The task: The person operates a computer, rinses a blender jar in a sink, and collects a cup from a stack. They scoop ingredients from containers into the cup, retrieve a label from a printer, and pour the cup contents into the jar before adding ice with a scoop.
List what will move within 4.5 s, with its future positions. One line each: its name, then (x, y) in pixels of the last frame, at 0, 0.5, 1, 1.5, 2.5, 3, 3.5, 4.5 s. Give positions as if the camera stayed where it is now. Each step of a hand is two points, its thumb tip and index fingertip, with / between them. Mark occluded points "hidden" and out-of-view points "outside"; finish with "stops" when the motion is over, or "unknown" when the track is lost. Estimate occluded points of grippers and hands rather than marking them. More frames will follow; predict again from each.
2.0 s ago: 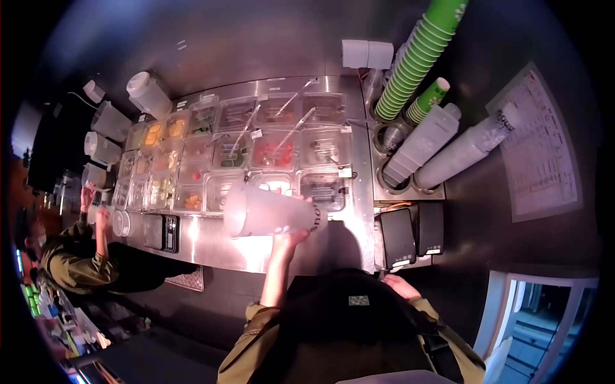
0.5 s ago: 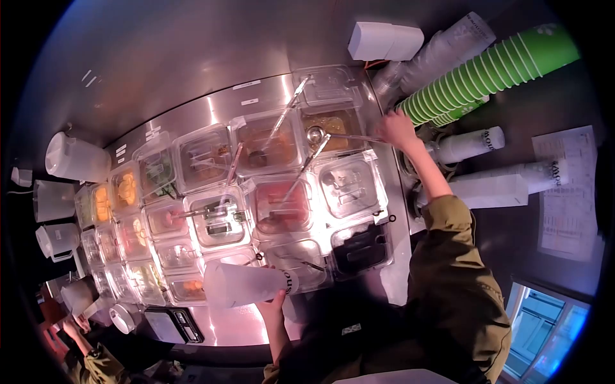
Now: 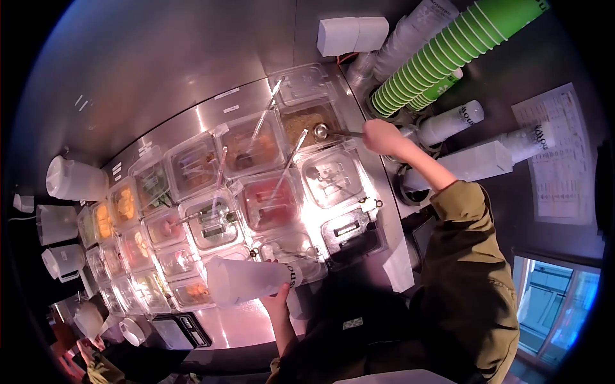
translucent plastic cup: (250, 279) (250, 280) (249, 276) (239, 214) (264, 184) (298, 163) (312, 155) (267, 243)
long-handled metal ladle: (344, 133) (323, 139) (334, 141) (343, 140) (355, 153) (372, 135) (366, 176) (330, 154)
left hand: (288, 282)/(264, 265) (287, 282)/(264, 265) (291, 278)/(264, 261) (271, 230)/(234, 213) (287, 222)/(262, 190) (311, 180)/(276, 158) (331, 173)/(285, 149) (296, 257)/(245, 240)
right hand: (366, 140)/(367, 138) (356, 149)/(355, 146) (365, 140)/(362, 146) (367, 164)/(364, 167) (389, 168)/(385, 170) (413, 170)/(411, 173) (436, 208)/(429, 192) (364, 152)/(366, 152)

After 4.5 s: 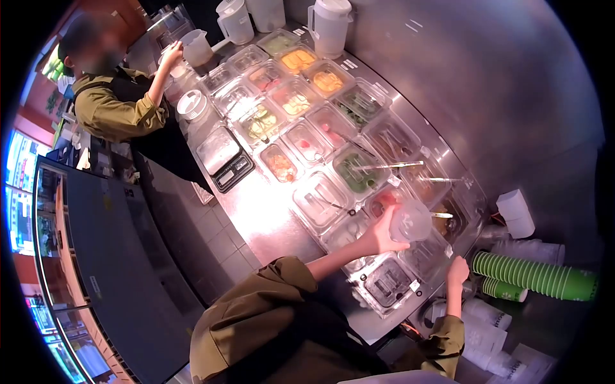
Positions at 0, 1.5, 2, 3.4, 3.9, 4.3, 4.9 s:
translucent plastic cup: (409, 223) (442, 219) (422, 223) (417, 275) (421, 280) (421, 283) (297, 277)
left hand: (407, 247)/(402, 206) (431, 236)/(435, 202) (408, 242)/(413, 206) (407, 292)/(399, 250) (409, 296)/(404, 255) (408, 299)/(404, 259) (301, 280)/(285, 268)
right hand: (455, 262)/(455, 264) (450, 273)/(450, 272) (450, 260)/(449, 258) (515, 286)/(524, 282) (517, 294)/(527, 283) (525, 288)/(528, 291) (515, 281)/(524, 281)

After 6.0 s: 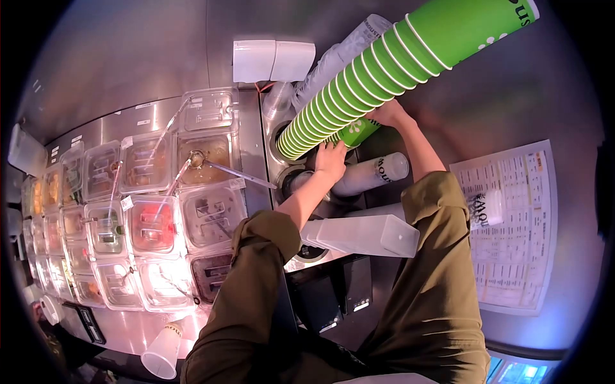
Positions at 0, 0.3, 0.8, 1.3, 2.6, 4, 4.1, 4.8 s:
long-handled metal ladle: (233, 172) (233, 172) (233, 172) (233, 172) hidden (222, 169) (232, 167) (219, 162)
small green paper cup: (360, 129) (362, 127) (358, 130) (391, 110) hidden hidden hidden hidden
right hand: (360, 114)/(366, 96) (363, 108)/(372, 98) (363, 105)/(376, 108) (401, 77)/(415, 80) outside (227, 191)/(226, 179) (247, 176)/(250, 171) (222, 187)/(223, 184)

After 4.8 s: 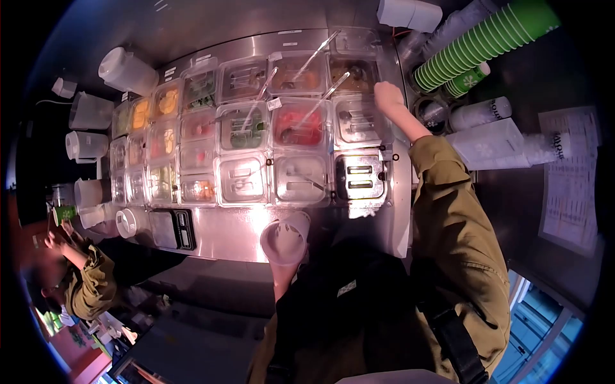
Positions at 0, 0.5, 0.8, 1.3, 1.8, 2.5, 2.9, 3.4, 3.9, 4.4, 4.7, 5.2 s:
translucent plastic cup: (285, 240) (286, 238) (289, 234) (291, 191) (350, 98) (367, 71) (295, 114) (293, 157) (289, 152) (287, 129) (325, 104) (351, 83)
long-handled metal ladle: (367, 82) (362, 85) (366, 94) (383, 99) (406, 88) (408, 101) (389, 96) (372, 91) (361, 92) (373, 98) (394, 91) (390, 109)
left hand: (307, 245)/(274, 226) (307, 244)/(277, 225) (311, 241)/(281, 220) (307, 200)/(275, 174) (359, 120)/(338, 89) (377, 99)/(353, 63) (314, 134)/(283, 103) (311, 174)/(282, 143) (308, 171)/(277, 137) (309, 150)/(278, 117) (340, 124)/(314, 94) (368, 110)/(345, 76)
right hand: (380, 95)/(379, 94) (378, 87)/(379, 87) (389, 104)/(384, 108) (398, 124)/(395, 123) (429, 129)/(425, 130) (458, 165)/(459, 150) (419, 121)/(416, 117) (385, 98)/(385, 94) (380, 98)/(377, 103) (395, 121)/(387, 119) (422, 134)/(415, 126) (454, 172)/(455, 152)

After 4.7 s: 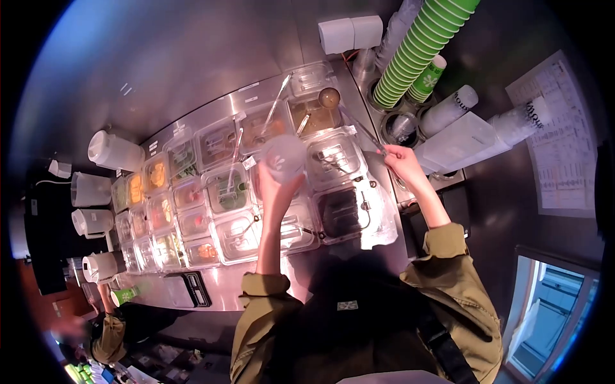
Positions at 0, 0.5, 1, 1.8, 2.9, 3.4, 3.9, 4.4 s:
translucent plastic cup: (283, 160) (296, 137) (258, 158) (261, 232) (264, 226) (282, 168) (284, 164) (260, 185)
long-handled metal ladle: (354, 121) (349, 150) (377, 137) (317, 126) (331, 128) (359, 126) (345, 167) (362, 133)
left hand: (301, 176)/(272, 153) (318, 158)/(290, 132) (273, 176)/(242, 140) (279, 246)/(243, 218) (281, 241)/(248, 212) (300, 186)/(270, 161) (303, 174)/(271, 144) (282, 204)/(247, 173)
right hand: (385, 159)/(377, 152) (418, 192)/(411, 174) (416, 176)/(406, 165) (331, 142)/(331, 142) (351, 140)/(345, 142) (394, 166)/(385, 157) (411, 208)/(406, 189) (402, 170)/(393, 159)

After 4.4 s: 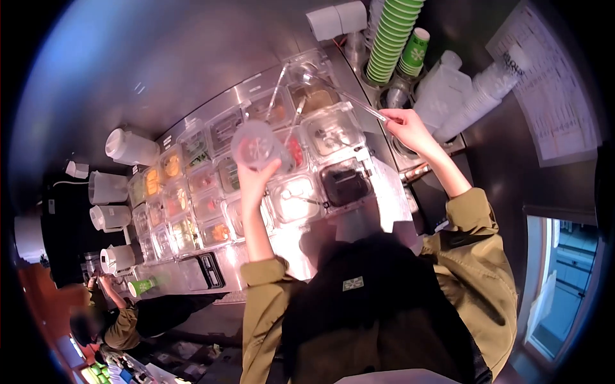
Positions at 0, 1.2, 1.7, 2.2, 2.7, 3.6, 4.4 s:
translucent plastic cup: (259, 148) (255, 224) (270, 271) (276, 265) stops
clear square container lid: (307, 67) (312, 87) (315, 93) (315, 93) hidden hidden hidden
white and green printed label: hidden hidden hidden (437, 229) (442, 251) stops
label backing paper strip: hidden hidden hidden (437, 228) (441, 247) stops
left hand: (279, 161)/(248, 139) (268, 229)/(240, 220) (283, 268)/(256, 268) (307, 290)/(292, 290) (449, 266)/(448, 256) (453, 268)/(455, 261) (457, 263)/(457, 259)
right hand: (387, 125)/(378, 116) (332, 98)/(326, 95) (393, 148)/(388, 143) (444, 232)/(445, 222) (446, 259)/(442, 254) (451, 263)/(447, 265) (452, 262)/(447, 263)

